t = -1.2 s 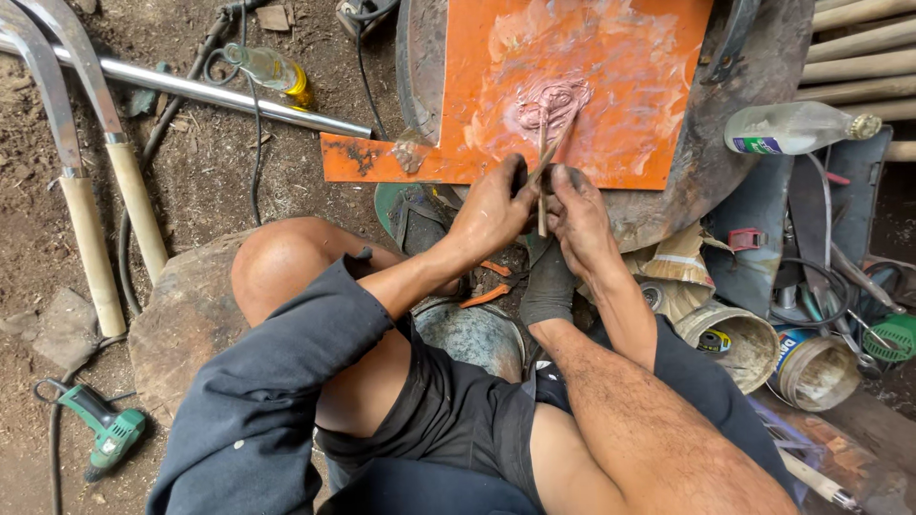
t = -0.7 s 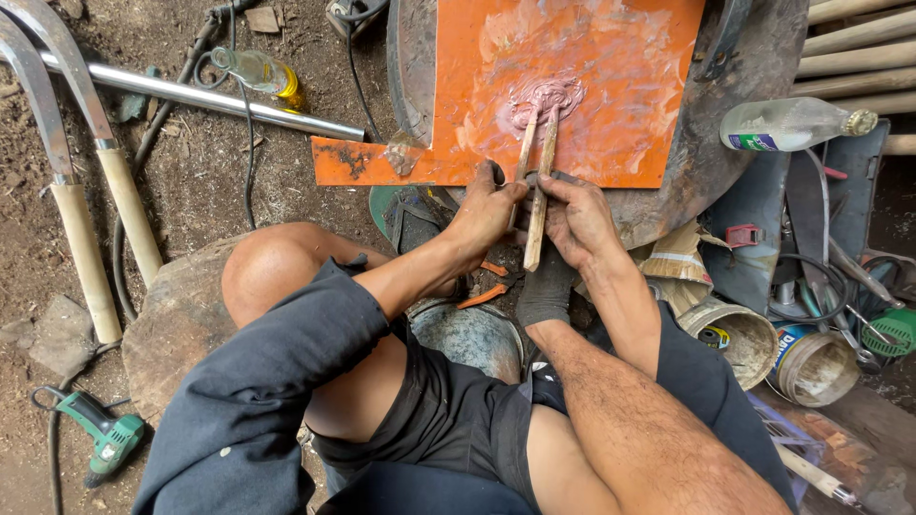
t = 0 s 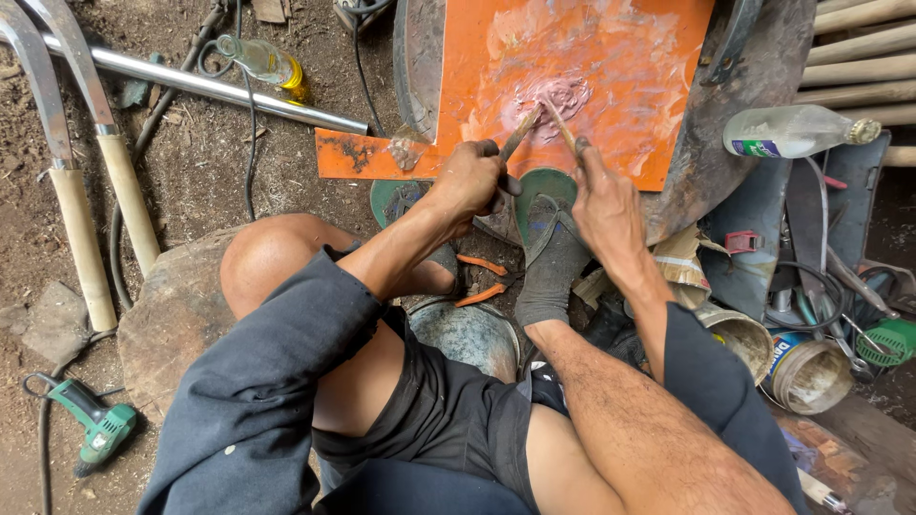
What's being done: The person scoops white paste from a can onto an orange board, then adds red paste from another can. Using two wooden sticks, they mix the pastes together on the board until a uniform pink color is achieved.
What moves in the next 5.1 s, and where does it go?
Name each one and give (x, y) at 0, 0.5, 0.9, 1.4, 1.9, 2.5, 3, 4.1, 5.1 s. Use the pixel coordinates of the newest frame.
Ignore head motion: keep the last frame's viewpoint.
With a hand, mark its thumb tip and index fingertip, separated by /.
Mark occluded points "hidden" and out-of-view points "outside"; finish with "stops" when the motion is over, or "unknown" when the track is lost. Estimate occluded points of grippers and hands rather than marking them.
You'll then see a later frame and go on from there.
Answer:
darker wooden mixing stick: (511, 145) (511, 140) (513, 132) (512, 133) (509, 100) (502, 107) (509, 112) (508, 104) (466, 130)
pale wooden mixing stick: (578, 150) (584, 149) (575, 157) (578, 159) (586, 159) (553, 153) (622, 125) (588, 162) (589, 190)
left hand: (500, 160)/(512, 163) (488, 166)/(497, 147) (484, 170)/(501, 137) (495, 158)/(514, 139) (467, 139)/(502, 101) (471, 142)/(494, 106) (478, 146)/(499, 118) (461, 139)/(483, 100) (424, 111)/(428, 97)
right hand: (581, 168)/(580, 145) (588, 167)/(586, 145) (583, 177)/(586, 147) (582, 179)/(581, 157) (599, 172)/(594, 136) (587, 167)/(575, 130) (611, 162)/(603, 130) (611, 177)/(598, 145) (547, 197)/(556, 193)

